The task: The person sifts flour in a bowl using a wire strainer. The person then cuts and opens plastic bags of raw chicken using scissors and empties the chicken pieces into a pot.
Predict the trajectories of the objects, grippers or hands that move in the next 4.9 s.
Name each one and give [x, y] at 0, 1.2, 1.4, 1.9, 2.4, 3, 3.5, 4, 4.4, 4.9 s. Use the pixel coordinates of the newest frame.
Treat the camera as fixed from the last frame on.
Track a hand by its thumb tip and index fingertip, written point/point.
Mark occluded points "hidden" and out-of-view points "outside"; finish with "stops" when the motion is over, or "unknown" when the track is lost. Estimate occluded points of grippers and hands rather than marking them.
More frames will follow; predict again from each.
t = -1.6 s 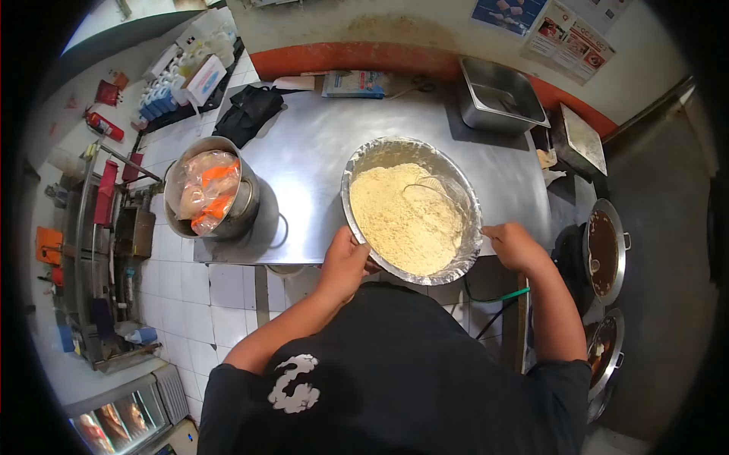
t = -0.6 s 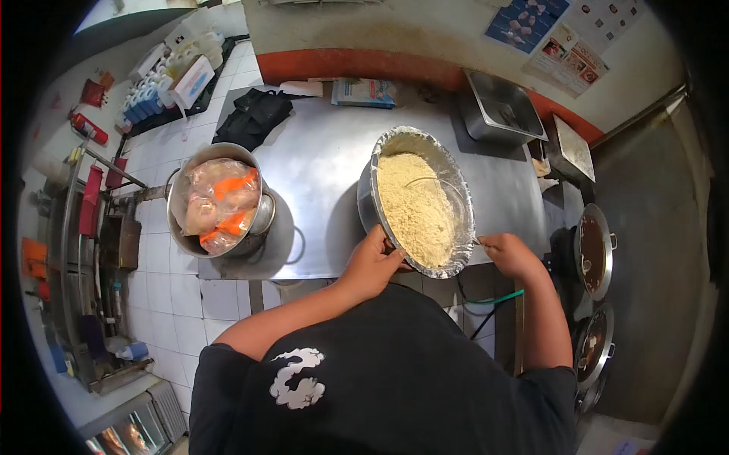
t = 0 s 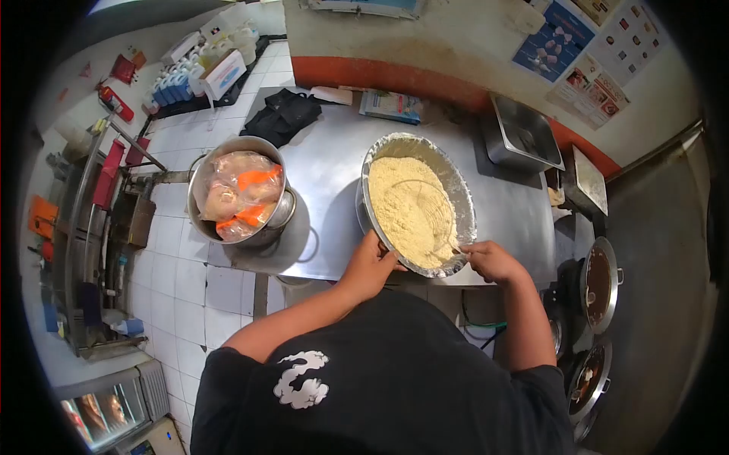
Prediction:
large metal bowl of flour: [416, 206] [400, 203] stops
long-handled wire strainer: [419, 213] [406, 203] [404, 203] [409, 186] [406, 195] [404, 203] [408, 191] [405, 196] [410, 193] [411, 194]
left hand: [397, 249]/[396, 230] [299, 311]/[294, 309] [287, 338]/[280, 340] [282, 344]/[279, 351] [284, 343]/[280, 346] [284, 346]/[284, 350] [285, 348]/[286, 353] [289, 348]/[290, 352] [291, 348]/[288, 351] [296, 330]/[290, 331]
right hand: [467, 256]/[458, 252] [442, 210]/[445, 204] [437, 208]/[439, 198] [437, 202]/[438, 195] [436, 207]/[436, 197] [437, 205]/[436, 195] [438, 203]/[437, 196] [441, 199]/[451, 180] [482, 258]/[480, 241] [476, 268]/[474, 250]

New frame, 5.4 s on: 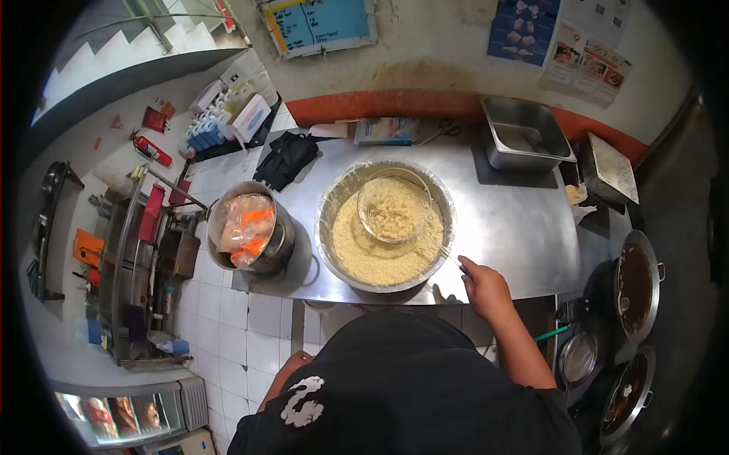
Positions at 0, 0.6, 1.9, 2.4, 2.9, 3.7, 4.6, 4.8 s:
long-handled wire strainer: [394, 206] [386, 210] [318, 286] [313, 292] [310, 295] hidden [367, 240] [365, 205]
left hand: [312, 356]/[309, 358] [340, 387]/[334, 391] outside outside outside [298, 382]/[294, 373] [336, 261]/[331, 252] [333, 256]/[329, 246]
right hand: [466, 279]/[463, 260] [470, 266]/[463, 247] [350, 303]/[351, 293] [352, 310]/[348, 302] [354, 313]/[348, 304] [460, 294]/[451, 272] [478, 244]/[457, 235] [474, 219]/[451, 204]

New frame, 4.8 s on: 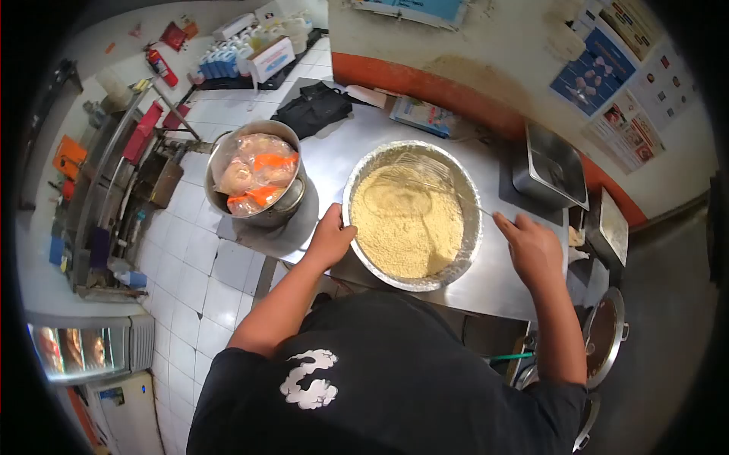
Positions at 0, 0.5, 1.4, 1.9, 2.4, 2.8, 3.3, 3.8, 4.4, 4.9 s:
large metal bowl of flour: [412, 216] [414, 213] [415, 217] [423, 225] [426, 223] [424, 223] [424, 220] [421, 219] [414, 221] [414, 221]
long-handled wire strainer: [412, 188] [438, 205] [431, 200] [450, 234] [432, 227] [431, 224] [422, 219] [427, 221] [423, 214] [423, 213]
left hand: [351, 229]/[349, 217] [357, 218]/[356, 211] [365, 238]/[365, 222] [374, 238]/[371, 233] [383, 242]/[381, 231] [377, 244]/[376, 230] [373, 243]/[374, 223] [369, 241]/[371, 218] [334, 250]/[333, 239] [255, 315]/[246, 317]
right hand: [517, 238]/[500, 217] [509, 298]/[501, 271] [468, 212]/[467, 192] [471, 254]/[473, 253] [439, 261]/[445, 262] [455, 246]/[458, 230] [445, 240]/[452, 225] [455, 240]/[462, 226] [447, 233]/[455, 223] [445, 234]/[453, 224]

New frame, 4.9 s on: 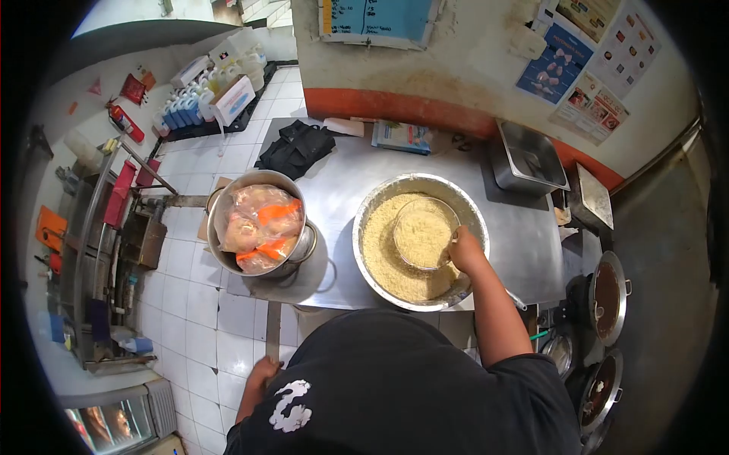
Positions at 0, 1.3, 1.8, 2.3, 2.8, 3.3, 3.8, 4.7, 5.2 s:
long-handled wire strainer: [426, 232] [424, 231] [420, 239] [442, 236] [433, 255] [441, 251] [315, 337] [305, 293] [302, 296]
left hand: [281, 362]/[272, 365] [264, 345]/[259, 348] [271, 363]/[264, 364] [308, 399]/[301, 401] [323, 421]/[316, 424] [331, 421]/[323, 423] [333, 436]/[328, 439] outside outside
right hand: [451, 246]/[455, 236] [465, 325]/[471, 306] [473, 326]/[479, 307] [487, 317]/[491, 299] [492, 317]/[494, 301] [492, 321]/[495, 303] [431, 372]/[424, 355] [339, 319]/[341, 311] [344, 319]/[339, 308]

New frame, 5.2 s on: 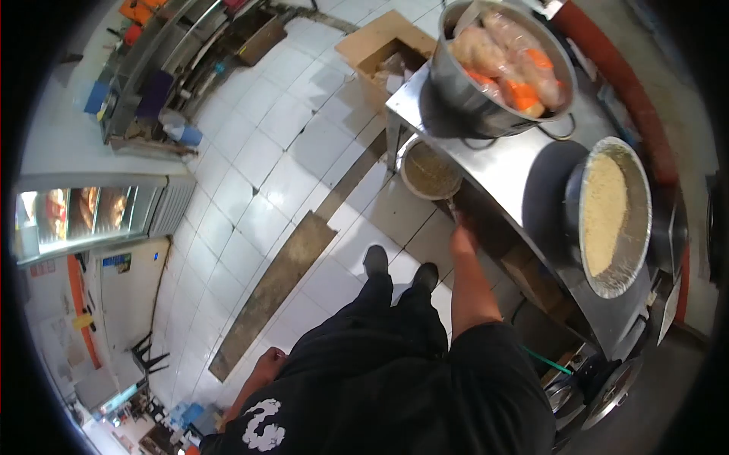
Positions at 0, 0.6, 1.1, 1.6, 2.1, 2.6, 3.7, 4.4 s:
large metal bowl of flour: [612, 217] [612, 217] [612, 217] [610, 225] [613, 222] [621, 224] [626, 228] [637, 235]
long-handled wire strainer: [433, 171] [576, 223] [640, 222] [647, 232] [636, 253] [635, 224] [627, 227] [624, 233]
left hand: [285, 357]/[282, 358] [317, 278]/[312, 275] [566, 246]/[559, 230] [579, 226]/[578, 205] [589, 211]/[586, 197] [603, 214]/[598, 202] [611, 248]/[611, 232] [633, 267]/[631, 252]
right hand: [460, 223]/[462, 209] [560, 363]/[578, 340] [641, 307]/[646, 288] [664, 314]/[666, 294] [665, 316]/[665, 299] [647, 302]/[647, 289] [644, 253]/[647, 232] [633, 262]/[637, 240]

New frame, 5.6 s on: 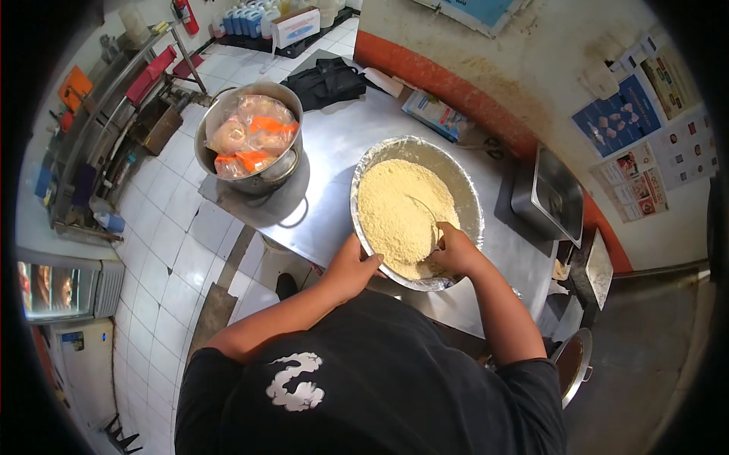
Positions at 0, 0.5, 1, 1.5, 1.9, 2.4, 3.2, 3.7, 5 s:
long-handled wire strainer: [408, 225] [414, 217] [400, 221] [409, 213] [400, 214] [409, 209] [411, 208] [403, 218] [413, 206]
left hand: [381, 254]/[378, 234] [371, 251]/[369, 229] [363, 255]/[360, 235] [276, 284]/[271, 280] [254, 333]/[246, 332] [272, 316]/[264, 319] [268, 324]/[260, 326] [266, 325]/[259, 328] [264, 328]/[257, 329]
right hand: [432, 256]/[436, 231] [443, 248]/[445, 222] [434, 243]/[439, 216] [442, 233]/[448, 202] [433, 230]/[441, 201] [438, 228]/[442, 220] [440, 230]/[443, 218] [440, 230]/[440, 217] [477, 297]/[480, 279]

